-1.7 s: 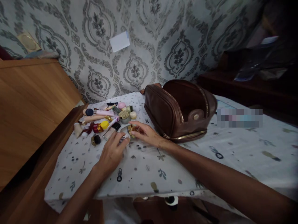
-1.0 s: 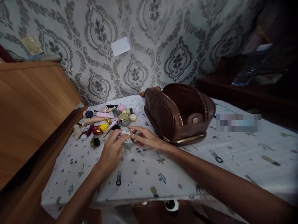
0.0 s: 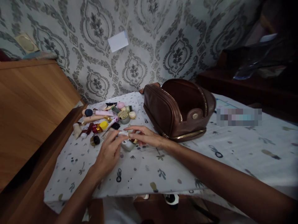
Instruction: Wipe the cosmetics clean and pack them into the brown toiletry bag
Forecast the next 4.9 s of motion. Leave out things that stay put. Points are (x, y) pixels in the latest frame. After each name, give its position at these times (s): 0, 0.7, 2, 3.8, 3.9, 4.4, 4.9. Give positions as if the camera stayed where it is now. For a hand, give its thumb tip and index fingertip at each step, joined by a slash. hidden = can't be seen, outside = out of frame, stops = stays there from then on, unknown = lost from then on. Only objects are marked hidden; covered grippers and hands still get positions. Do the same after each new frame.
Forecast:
white cleaning wipe: (124, 137) (125, 138) (125, 136) (132, 139) (131, 138) (131, 136) (125, 129)
frosted white jar with gold lid: (129, 141) (130, 139) (130, 136) (134, 126) (135, 126) (135, 126) (134, 133)
left hand: (119, 140)/(131, 138) (119, 142)/(131, 140) (119, 140)/(130, 138) (129, 146)/(141, 142) (127, 144)/(140, 141) (125, 136)/(138, 133) (121, 129)/(127, 121)
right hand: (127, 135)/(123, 131) (128, 136)/(123, 129) (129, 134)/(125, 126) (136, 118)/(138, 128) (136, 119)/(137, 128) (137, 117)/(136, 127) (134, 121)/(135, 132)

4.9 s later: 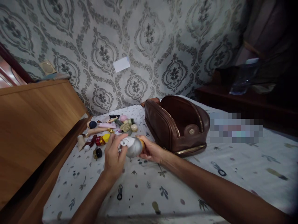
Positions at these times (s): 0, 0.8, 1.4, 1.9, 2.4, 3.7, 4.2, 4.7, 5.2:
white cleaning wipe: (126, 143) (115, 147) (118, 154) (118, 153) (119, 153) (127, 124) (134, 135) (125, 145) (125, 147)
frosted white jar with gold lid: (135, 147) (143, 131) (165, 113) hidden hidden hidden hidden hidden hidden
frosted gray-green jar with gold lid: (125, 129) (125, 129) (125, 129) (125, 129) (125, 129) (127, 132) (135, 142) (130, 149) (132, 150)
left hand: (122, 143)/(127, 136) (116, 146)/(115, 140) (118, 153)/(115, 148) unknown
right hand: (135, 135)/(135, 146) (151, 122)/(142, 117) (171, 119)/(167, 117) unknown

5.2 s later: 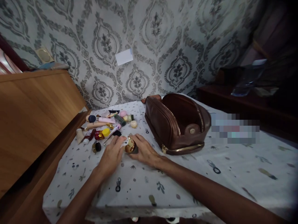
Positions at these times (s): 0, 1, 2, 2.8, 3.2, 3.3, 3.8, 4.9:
white cleaning wipe: (125, 142) (125, 146) (119, 148) (133, 151) (120, 139) (119, 140) (122, 149) (125, 148)
left hand: (122, 147)/(128, 141) (124, 147)/(127, 144) (122, 146)/(123, 146) (133, 150)/(135, 148) (124, 137)/(124, 138) (123, 138)/(123, 139) (125, 145)/(124, 147) (125, 147)/(127, 144)

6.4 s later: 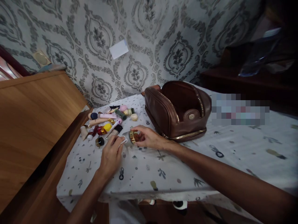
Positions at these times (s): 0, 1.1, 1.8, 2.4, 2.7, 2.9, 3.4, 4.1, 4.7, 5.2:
white cleaning wipe: (123, 141) (128, 143) (128, 143) (121, 143) (127, 144) (121, 145) (128, 144) (129, 146) (125, 147) (130, 145)
left hand: (122, 142)/(127, 139) (126, 146)/(131, 141) (125, 146)/(130, 142) (120, 145)/(124, 142) (123, 147)/(129, 142) (120, 146)/(124, 143) (125, 147)/(130, 143) (125, 149)/(131, 145) (122, 148)/(127, 144) (127, 148)/(131, 142)
right hand: (135, 145)/(129, 132) (133, 146)/(132, 138) (134, 146)/(130, 135) (134, 145)/(130, 133) (132, 145)/(132, 138) (132, 142)/(132, 135) (133, 145)/(132, 137) (132, 144)/(134, 139) (133, 141)/(131, 133) (132, 142)/(128, 136)

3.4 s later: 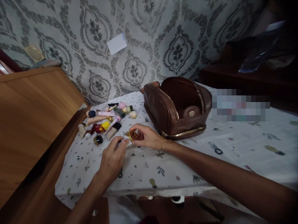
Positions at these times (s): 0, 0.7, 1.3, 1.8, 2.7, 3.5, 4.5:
white cleaning wipe: (127, 142) (127, 144) (124, 145) (129, 143) (127, 146) (124, 142) (119, 142)
frosted gray-green jar with gold lid: (130, 136) (130, 137) (130, 137) (131, 137) (129, 134) (131, 127) (130, 130)
left hand: (123, 145)/(129, 141) (123, 147)/(129, 143) (121, 146)/(125, 142) (125, 146)/(130, 140) (126, 150)/(131, 146) (125, 141)/(127, 138) (121, 138)/(121, 135)
right hand: (132, 143)/(131, 135) (130, 142)/(132, 136) (131, 139)/(129, 131) (131, 140)/(127, 134) (131, 136)/(131, 131) (135, 122)/(134, 127) (134, 126)/(131, 125)

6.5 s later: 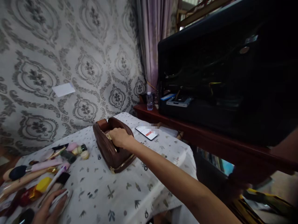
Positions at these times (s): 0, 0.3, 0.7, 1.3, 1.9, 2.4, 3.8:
white cleaning wipe: (61, 199) (60, 200) (60, 196) (62, 197) (63, 198) (50, 184) hidden
left hand: (63, 197)/(63, 192) (64, 195)/(66, 191) (63, 194)/(66, 190) (64, 195)/(67, 191) (64, 196)/(68, 191) (46, 181)/(54, 174) (50, 156)/(50, 154)
right hand: (113, 139)/(111, 139) (102, 135)/(98, 133) (73, 183)/(66, 186) (73, 189)/(69, 192) (75, 188)/(70, 193) (75, 187)/(73, 192) (80, 188)/(74, 191)

